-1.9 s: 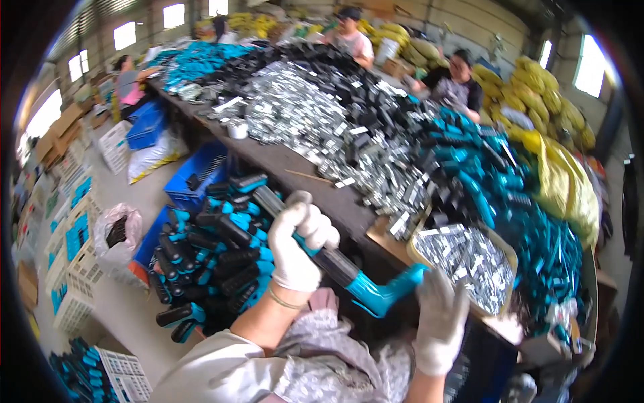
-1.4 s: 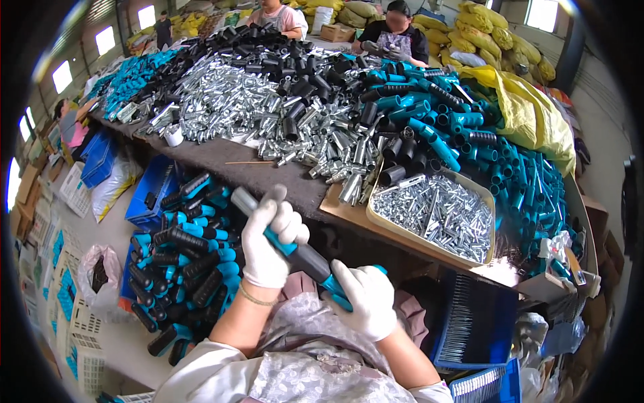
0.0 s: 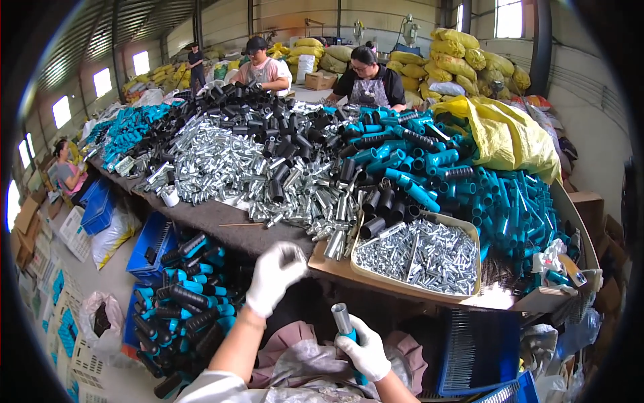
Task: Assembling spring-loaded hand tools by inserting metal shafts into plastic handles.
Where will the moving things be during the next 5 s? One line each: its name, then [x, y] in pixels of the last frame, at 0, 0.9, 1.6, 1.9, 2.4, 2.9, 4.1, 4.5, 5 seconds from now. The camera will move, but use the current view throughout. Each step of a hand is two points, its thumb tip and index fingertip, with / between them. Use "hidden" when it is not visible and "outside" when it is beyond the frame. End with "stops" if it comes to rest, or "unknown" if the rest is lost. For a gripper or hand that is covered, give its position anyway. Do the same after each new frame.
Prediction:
teal and black pistol-grip tool with metal barrel: [351, 343] [354, 357] [355, 359] [356, 356] hidden hidden [356, 362] [350, 359] [361, 372]
left hand: [303, 266]/[301, 258] [309, 352]/[313, 342] [325, 357]/[323, 348] [327, 347]/[323, 345] [332, 359]/[327, 353] [333, 382]/[334, 376] [313, 358]/[319, 343] [315, 354]/[320, 341] [321, 373]/[338, 363]
right hand: [335, 340]/[339, 316] [334, 364]/[332, 346] [338, 361]/[337, 350] [337, 358]/[336, 344] [340, 372]/[340, 360] [349, 381]/[354, 378] [341, 367]/[342, 350] [336, 367]/[337, 348] [351, 376]/[342, 375]

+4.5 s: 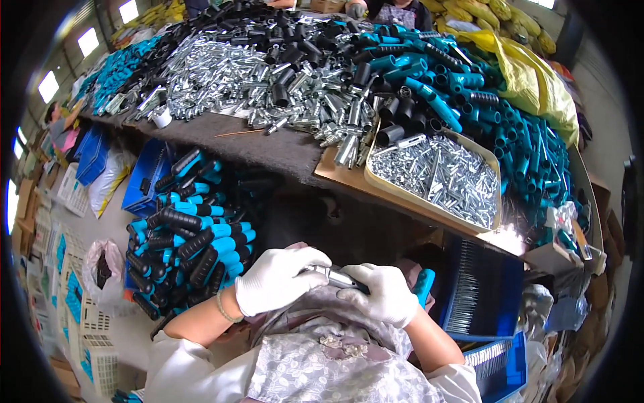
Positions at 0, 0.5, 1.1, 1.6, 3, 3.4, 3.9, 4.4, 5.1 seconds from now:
teal and black pistol-grip tool with metal barrel: [360, 286] [372, 303] [332, 278] [332, 299] hidden hidden hidden hidden [144, 196]
left hand: [322, 279]/[327, 263] [329, 303]/[349, 290] [307, 298]/[317, 267] [339, 287]/[342, 267] [348, 278]/[345, 274] [351, 275]/[348, 272] [352, 284]/[347, 276] [357, 270]/[355, 265] [128, 229]/[114, 184]
right hand: [343, 295]/[345, 272] [362, 307]/[350, 305] [409, 233]/[399, 240] [339, 281]/[340, 280] [344, 247]/[344, 244] [347, 240]/[344, 238] [347, 242]/[345, 238] [356, 239]/[356, 237] [370, 251]/[363, 251]

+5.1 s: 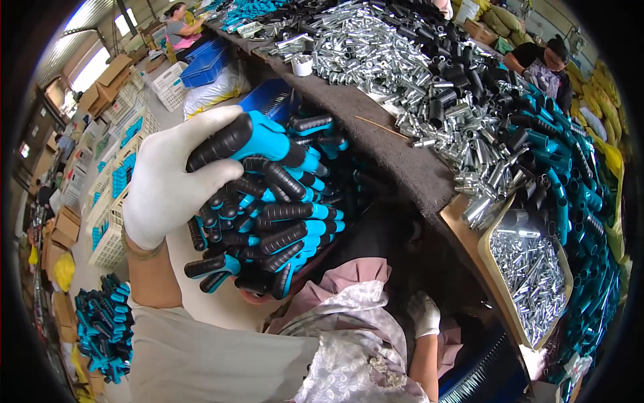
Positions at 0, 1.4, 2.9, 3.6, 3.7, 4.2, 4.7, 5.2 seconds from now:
teal and black pistol-grip tool with metal barrel: [264, 141] [299, 141] stops
slotted steel tube: hidden hidden [441, 329] [441, 300] [447, 301] [452, 261] [454, 319] [408, 316]
dark coil spring: hidden hidden hidden hidden hidden hidden [461, 348] [448, 328]
left hand: [232, 171]/[239, 114] [480, 177]/[481, 169] [440, 355]/[467, 324] [440, 317]/[457, 300] [444, 317]/[459, 297] [444, 230]/[444, 202] [444, 311]/[458, 289] [407, 323]/[416, 317]
right hand: [427, 296]/[421, 292] [463, 212]/[463, 207] [456, 350]/[433, 319] [545, 234]/[550, 238] [542, 231]/[548, 235] [543, 285]/[549, 281] [454, 356]/[462, 343] outside

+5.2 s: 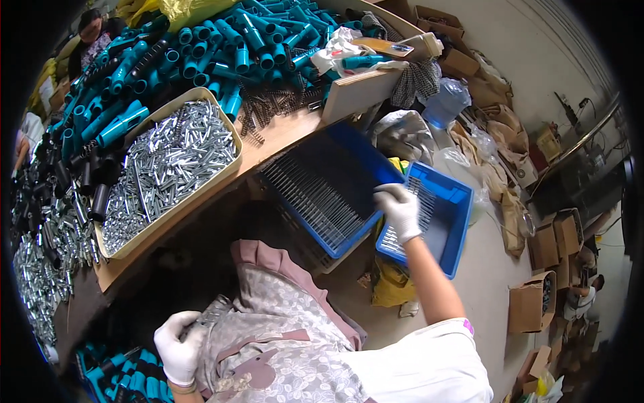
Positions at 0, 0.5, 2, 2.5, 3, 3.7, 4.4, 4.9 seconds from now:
slotted steel tube: [193, 330] [184, 309] [152, 343] [175, 347] [178, 354] [189, 349] [191, 345] [195, 341]
dark coil spring: [202, 289] [192, 294] [144, 314] [178, 320] [185, 334] [198, 330] [201, 325] [204, 325]
thin steel rod with thick end: hidden hidden [194, 332] [202, 326] [203, 300] [204, 310] [204, 310] [201, 317]
left hand: [201, 331]/[197, 319] [180, 318]/[177, 305] [166, 349]/[145, 334] [191, 357]/[163, 339] [187, 357]/[171, 345] [198, 354]/[183, 340] [200, 352]/[184, 338] [205, 349]/[190, 334]
right hand: [380, 203]/[378, 199] [406, 223]/[407, 219] [202, 336]/[190, 325] [207, 317]/[206, 315] [213, 287]/[209, 281] [211, 313]/[205, 305] [206, 312]/[202, 302] [201, 330]/[199, 311]

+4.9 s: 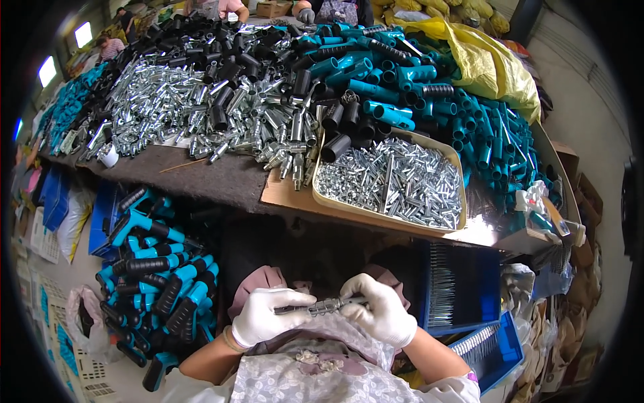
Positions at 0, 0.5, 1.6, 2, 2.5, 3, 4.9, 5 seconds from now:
slotted steel tube: [307, 308] [302, 293] [292, 296] [304, 321] [295, 330] hidden hidden hidden
dark coil spring: [330, 305] [329, 283] [318, 283] [326, 319] hidden hidden hidden hidden
teal plastic sleeve with slot: [392, 118] [392, 118] [404, 181] [363, 314] [331, 328] [323, 321] [317, 311] [319, 309]
left hand: [308, 320]/[309, 300] [304, 301]/[304, 282] [295, 309]/[293, 288] [309, 333]/[311, 311] [313, 348]/[322, 317] [335, 336]/[340, 303] [318, 322]/[318, 299] [318, 323]/[319, 300]
right hand: [339, 310]/[346, 295] [371, 207]/[371, 202] [407, 206]/[411, 186] [371, 326]/[365, 302] [337, 333]/[325, 309] [329, 323]/[318, 298] [335, 311]/[333, 291] [335, 314]/[332, 297]

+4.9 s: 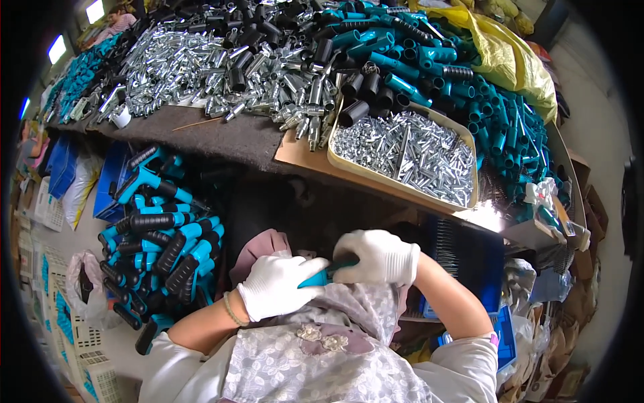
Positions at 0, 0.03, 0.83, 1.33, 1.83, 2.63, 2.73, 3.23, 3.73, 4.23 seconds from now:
teal plastic sleeve with slot: [322, 276] [324, 275] [319, 260] [313, 258] [314, 260] [309, 264] [311, 263] [325, 242] [312, 235] [314, 226]
left hand: [321, 289]/[323, 265] [321, 290]/[324, 265] [313, 278]/[315, 248] [305, 275]/[306, 245] [306, 279]/[308, 247] [306, 274]/[319, 226] [307, 273]/[319, 224] [316, 262]/[312, 218] [307, 260]/[303, 231] [305, 242]/[312, 226]
right hand: [340, 278]/[339, 259] [339, 282]/[338, 265] [359, 144]/[364, 142] [423, 134]/[409, 128] [413, 173]/[397, 166] [321, 273]/[319, 251] [323, 276]/[318, 249] [360, 164]/[361, 162] [381, 165]/[380, 159] [319, 238]/[320, 235]

